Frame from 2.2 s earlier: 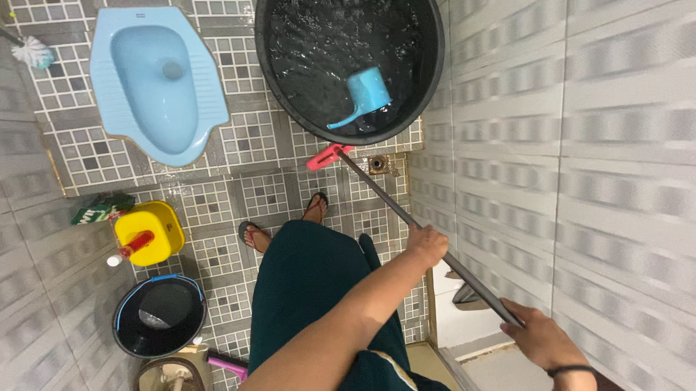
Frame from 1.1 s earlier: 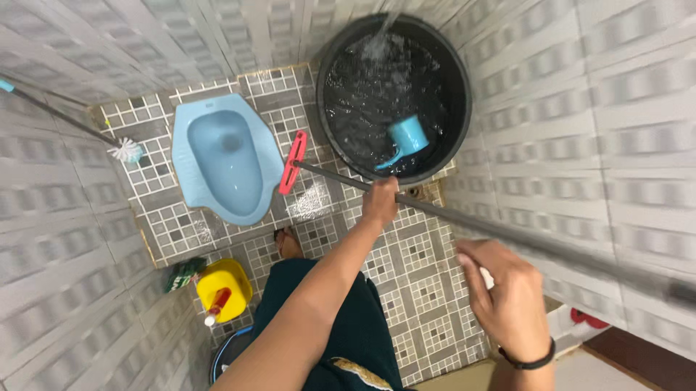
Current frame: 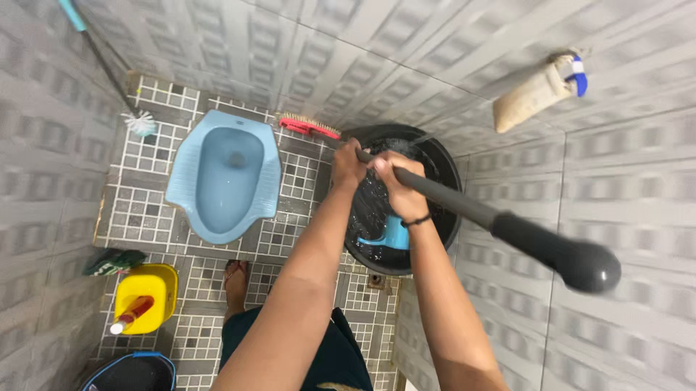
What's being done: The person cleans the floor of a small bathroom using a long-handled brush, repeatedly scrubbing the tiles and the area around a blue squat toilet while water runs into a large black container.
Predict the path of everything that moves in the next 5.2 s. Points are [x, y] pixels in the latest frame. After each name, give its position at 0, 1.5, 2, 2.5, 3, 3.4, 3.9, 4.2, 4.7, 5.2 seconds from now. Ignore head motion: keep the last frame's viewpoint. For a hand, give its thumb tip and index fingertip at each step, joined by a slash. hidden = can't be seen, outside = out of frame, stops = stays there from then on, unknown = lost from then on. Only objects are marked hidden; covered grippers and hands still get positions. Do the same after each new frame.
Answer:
long-handled red scrub brush: [370, 159] [245, 171] [327, 152] [260, 168] [329, 164] [425, 179] [411, 182] [527, 235] [431, 204] [312, 174]
left hand: [368, 152]/[357, 152] [256, 146]/[249, 145] [323, 122]/[322, 123] [276, 147]/[254, 132] [308, 150]/[305, 129] [384, 159]/[382, 143] [376, 164]/[378, 150] [499, 213]/[492, 203] [399, 188]/[412, 171] [307, 156]/[302, 136]
right hand: [381, 160]/[380, 175] [212, 185]/[228, 194] [345, 168]/[343, 183] [236, 213]/[238, 207] [373, 191]/[361, 193] [572, 241]/[534, 253] [474, 218]/[463, 218] outside [578, 310]/[561, 310] [372, 221]/[369, 223]

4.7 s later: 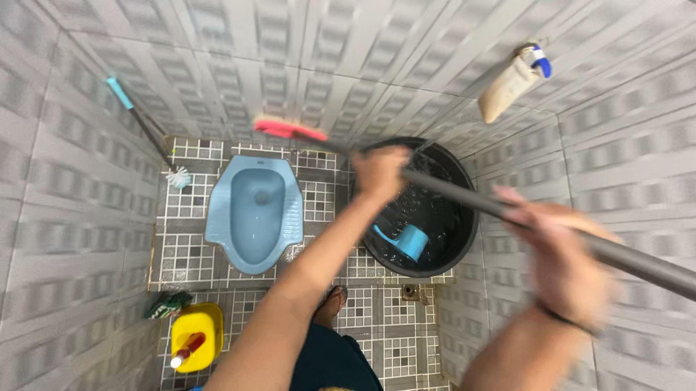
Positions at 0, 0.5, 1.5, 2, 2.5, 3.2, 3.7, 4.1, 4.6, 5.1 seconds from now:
long-handled red scrub brush: [422, 180] [317, 177] [368, 186] [300, 198] [364, 217] [390, 250] [400, 279] [410, 294] [436, 370] [414, 368]
left hand: [397, 176]/[405, 159] [314, 166]/[307, 150] [365, 174]/[358, 174] [302, 181]/[297, 180] [368, 207]/[362, 198] [370, 249]/[370, 246] [381, 261]/[384, 250] [391, 272]/[392, 262] [416, 362]/[421, 345] [387, 347]/[396, 334]
right hand: [552, 236]/[538, 239] [366, 197]/[364, 200] [378, 209]/[378, 213] [296, 227]/[298, 233] [363, 241]/[362, 250] [498, 363]/[488, 366] [434, 327]/[427, 329] [448, 338]/[443, 343] outside outside

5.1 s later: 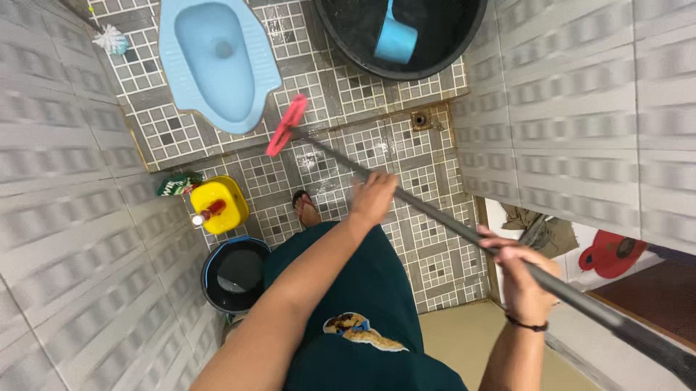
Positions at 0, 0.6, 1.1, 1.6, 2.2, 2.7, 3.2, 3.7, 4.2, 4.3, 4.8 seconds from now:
long-handled red scrub brush: [411, 201] [409, 187] [276, 181] [237, 152] [220, 160] [243, 161] [240, 153] [264, 125] [263, 136] [281, 144] [270, 175]
left hand: [385, 191]/[392, 176] [387, 191]/[386, 175] [259, 175]/[259, 163] [241, 145]/[236, 137] [229, 153]/[222, 142] [254, 159]/[246, 144] [248, 156]/[245, 142] [279, 133]/[271, 116] [268, 134]/[263, 126] [287, 140]/[286, 130] [263, 150]/[264, 152]
right hand: [505, 250]/[498, 256] [514, 213]/[506, 220] [313, 202]/[313, 206] [262, 176]/[256, 177] [245, 192]/[243, 196] [261, 193]/[261, 197] [251, 170]/[249, 171] [323, 132]/[319, 130] [302, 164]/[300, 161] [334, 179]/[328, 176] [343, 220]/[342, 222]

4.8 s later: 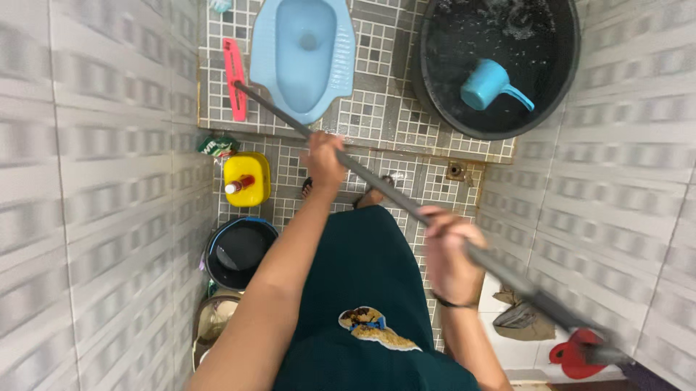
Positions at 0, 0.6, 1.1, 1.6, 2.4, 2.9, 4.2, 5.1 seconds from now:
long-handled red scrub brush: [361, 173] [358, 167] [345, 164] [325, 185] [402, 230] [489, 219] [458, 208] [464, 230]
left hand: [343, 145]/[343, 147] [338, 124]/[338, 127] [334, 122]/[333, 123] [321, 145]/[315, 144] [376, 200]/[371, 181] [446, 201]/[450, 193] [417, 193]/[420, 188] [420, 214]/[421, 201]
right hand: [451, 242]/[444, 242] [404, 244]/[420, 259] [379, 245]/[403, 257] [357, 269]/[376, 281] [464, 315]/[474, 323] [614, 303]/[606, 317] [566, 280]/[558, 299] [576, 296]/[576, 311]

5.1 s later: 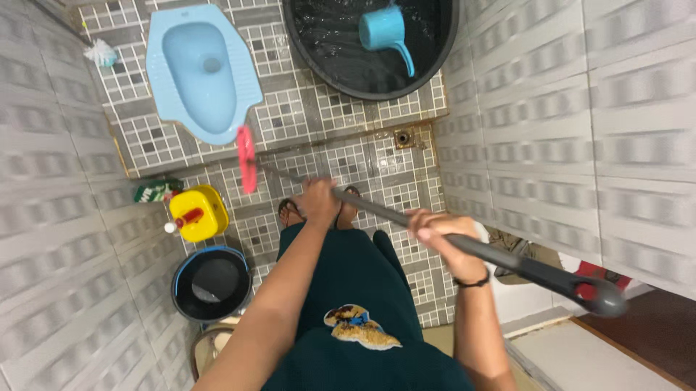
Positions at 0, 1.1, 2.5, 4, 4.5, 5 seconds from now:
long-handled red scrub brush: [355, 201] [359, 206] [284, 215] [370, 129] [345, 176] [381, 193]
left hand: [337, 197]/[335, 184] [351, 202]/[349, 193] [280, 207]/[280, 195] [354, 138]/[353, 131] [337, 175]/[333, 170] [369, 193]/[370, 185]
right hand: [420, 234]/[434, 248] [432, 241]/[445, 259] [334, 259]/[344, 272] [466, 134]/[463, 166] [422, 188]/[417, 210] [463, 248]/[454, 266]

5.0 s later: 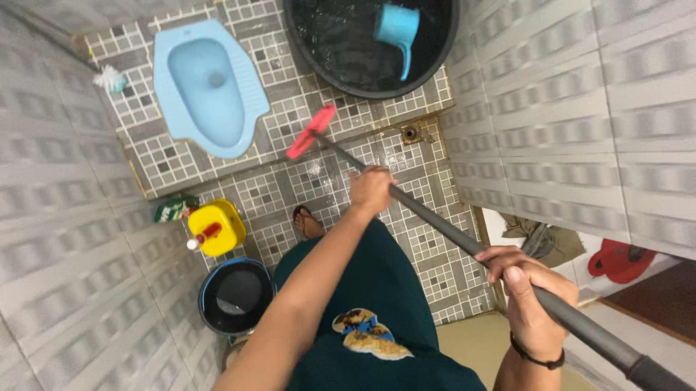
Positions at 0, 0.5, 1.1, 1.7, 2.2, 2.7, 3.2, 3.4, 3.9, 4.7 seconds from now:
long-handled red scrub brush: [406, 200] [413, 178] [501, 186] [597, 168] [587, 169] [610, 163] [546, 155] [537, 159] [407, 194] [381, 189]
left hand: [390, 197]/[390, 188] [379, 166]/[377, 158] [461, 185]/[458, 178] [532, 169]/[540, 150] [516, 158]/[519, 147] [534, 159]/[536, 142] [484, 150]/[488, 143] [479, 154]/[481, 143] [377, 184]/[380, 179] [364, 178]/[362, 170]
right hand: [507, 263]/[497, 282] [489, 228]/[476, 235] [617, 218]/[601, 227] outside outside outside [694, 186]/[670, 205] [690, 182]/[665, 206] [499, 226]/[487, 229] [469, 248]/[464, 262]

